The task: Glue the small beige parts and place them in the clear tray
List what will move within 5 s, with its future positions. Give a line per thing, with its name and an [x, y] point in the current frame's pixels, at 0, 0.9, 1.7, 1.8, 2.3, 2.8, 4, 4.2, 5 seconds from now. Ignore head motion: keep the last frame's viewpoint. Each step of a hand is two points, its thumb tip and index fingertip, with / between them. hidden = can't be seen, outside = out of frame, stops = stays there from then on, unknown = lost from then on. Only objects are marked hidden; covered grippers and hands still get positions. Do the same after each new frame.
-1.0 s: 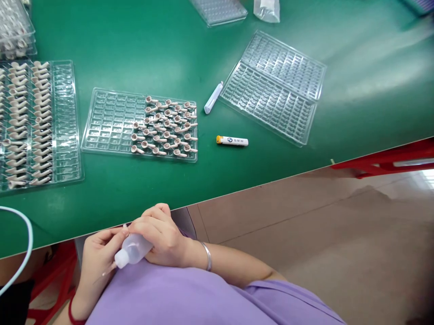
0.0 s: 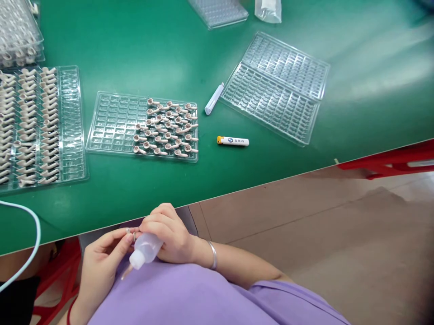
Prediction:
translucent glue bottle with needle tip: [145, 249] [189, 198] [187, 196] [191, 198] [187, 199] [188, 200] [165, 216] [167, 221] [158, 201]
small beige earbud shell: [132, 235] [129, 129] [138, 113] [138, 117] stops
small beige earbud shell: hidden hidden hidden hidden [32, 188] [41, 183] [138, 221] [140, 222] [127, 216]
left hand: [135, 237]/[135, 232] [124, 132]/[131, 132] [133, 112]/[139, 114] [118, 112]/[124, 108] [35, 180]/[36, 181] [36, 178]/[41, 181] [127, 225]/[136, 216] [128, 227]/[136, 218] [120, 223]/[126, 214]
right hand: [142, 235]/[140, 233] [169, 194]/[179, 190] [169, 195]/[178, 190] [170, 196]/[179, 191] [167, 198]/[176, 193] [167, 199]/[177, 194] [139, 232]/[149, 211] [142, 233]/[151, 213] [145, 224]/[152, 196]

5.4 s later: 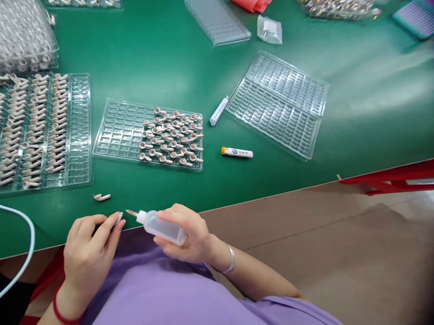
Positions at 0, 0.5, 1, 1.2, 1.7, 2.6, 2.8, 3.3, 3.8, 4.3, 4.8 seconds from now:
translucent glue bottle with needle tip: [163, 227] [160, 230] [160, 231] [168, 229] [161, 234] [149, 254] [144, 252] stops
small beige earbud shell: [120, 217] [120, 217] [120, 217] [118, 218] [119, 221] [132, 238] [133, 235] stops
left hand: [117, 223]/[119, 214] [118, 223]/[120, 214] [118, 223]/[118, 214] [116, 225]/[118, 215] [122, 227]/[125, 227] [133, 240]/[137, 238] [134, 238]/[139, 236] [138, 239]/[141, 235] stops
right hand: [157, 239]/[157, 218] [155, 242]/[152, 218] [158, 240]/[154, 219] [162, 244]/[160, 217] [157, 246]/[154, 223] [150, 244]/[142, 235] stops

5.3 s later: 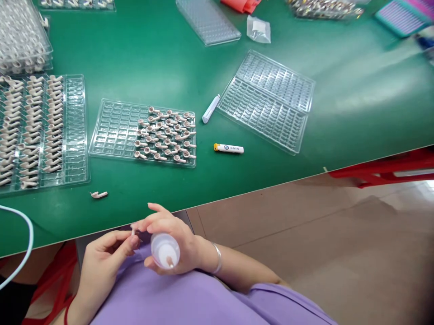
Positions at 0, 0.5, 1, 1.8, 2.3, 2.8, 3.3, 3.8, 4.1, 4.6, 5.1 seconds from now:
translucent glue bottle with needle tip: [165, 251] [210, 204] [260, 194] [244, 180] [236, 176] [157, 219] [159, 223] [158, 211] [154, 211] [153, 224] [153, 224]
small beige earbud shell: [134, 233] [132, 234] [134, 203] [144, 103] [144, 114] stops
small beige earbud shell: [99, 195] [99, 195] [99, 195] [99, 195] [96, 196] [128, 233] [132, 239] [127, 232] [112, 214] stops
left hand: [139, 239]/[139, 238] [134, 240]/[133, 235] [131, 204]/[134, 200] [136, 104]/[146, 98] [102, 195]/[100, 192] [127, 238]/[133, 235] [132, 242]/[138, 253] [126, 237]/[133, 232] [109, 222]/[112, 212] [112, 221]/[114, 211] [113, 220]/[114, 211]
right hand: [147, 271]/[148, 232] [187, 207]/[198, 190] [240, 192]/[239, 180] [238, 183]/[223, 167] [217, 176]/[221, 170] [137, 241]/[143, 216] [135, 248]/[143, 220] [140, 237]/[147, 206] [149, 225]/[153, 200] [149, 235]/[145, 214] [150, 234]/[145, 213]

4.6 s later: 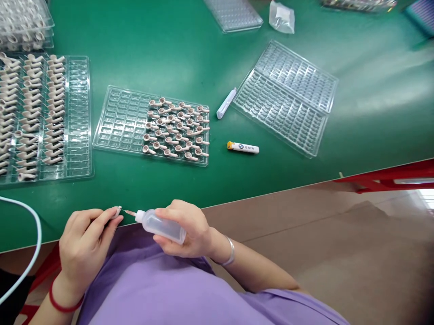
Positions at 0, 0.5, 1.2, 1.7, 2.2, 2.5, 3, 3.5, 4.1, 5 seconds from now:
translucent glue bottle with needle tip: [162, 226] [161, 225] [164, 227] [163, 227] [166, 240] [151, 250] [148, 249] [144, 250] stops
small beige earbud shell: [118, 210] [118, 211] [117, 214] [117, 214] [126, 233] [132, 236] [133, 232] stops
left hand: [115, 218]/[118, 209] [115, 218]/[118, 208] [118, 222]/[120, 218] [120, 222]/[120, 218] [128, 237]/[129, 233] [138, 236]/[138, 244] [136, 232]/[138, 240] [136, 233]/[136, 242] [139, 232]/[138, 241] [141, 230]/[140, 233]
right hand: [157, 236]/[154, 214] [157, 235]/[154, 214] [159, 239]/[155, 216] [158, 239]/[154, 216] [154, 238]/[152, 217] [148, 234]/[141, 232] [147, 233]/[141, 233] stops

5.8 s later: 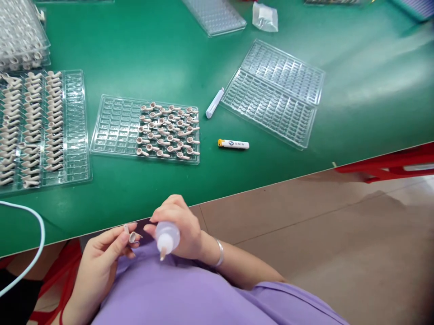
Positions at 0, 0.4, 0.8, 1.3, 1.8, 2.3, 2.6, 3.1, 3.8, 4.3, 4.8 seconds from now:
translucent glue bottle with needle tip: [167, 237] [188, 204] stops
small beige earbud shell: [131, 236] [118, 235] [122, 234] [116, 230] [115, 228] [115, 229] [116, 229] [114, 230] [118, 229] [126, 232] [134, 220]
left hand: [130, 234]/[133, 227] [122, 232]/[124, 232] [125, 237]/[125, 230] [125, 229]/[120, 222] [124, 232]/[117, 220] [121, 233]/[118, 221] [120, 231]/[120, 222] [122, 230]/[121, 223] [124, 228]/[122, 224] [125, 235]/[122, 228] [126, 239]/[113, 230]
right hand: [149, 226]/[154, 222] [165, 201]/[174, 196] [166, 200]/[174, 196] [165, 201]/[174, 197] [166, 201]/[175, 197] [166, 201]/[175, 197] [165, 202]/[175, 198] [166, 204]/[174, 203] stops

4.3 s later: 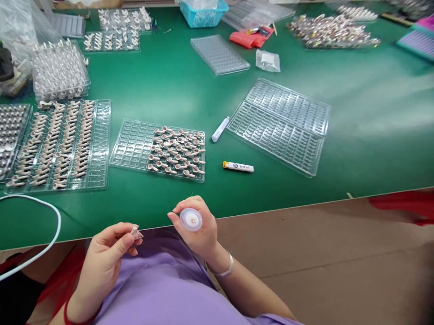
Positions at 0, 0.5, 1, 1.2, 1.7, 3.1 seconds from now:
translucent glue bottle with needle tip: [191, 219] [191, 218] [190, 214] [191, 213] [192, 215] [141, 114]
small beige earbud shell: [136, 233] [144, 224] [156, 165] [157, 115] [153, 115] hidden
left hand: [135, 235]/[132, 230] [135, 241]/[125, 229] [145, 179]/[149, 173] [148, 126]/[147, 125] [146, 118]/[148, 118] [68, 171]/[69, 168]
right hand: [173, 214]/[179, 212] [172, 214]/[179, 211] [171, 212]/[179, 209] [171, 211]/[180, 208] [174, 213]/[184, 209] [146, 123]/[142, 116]

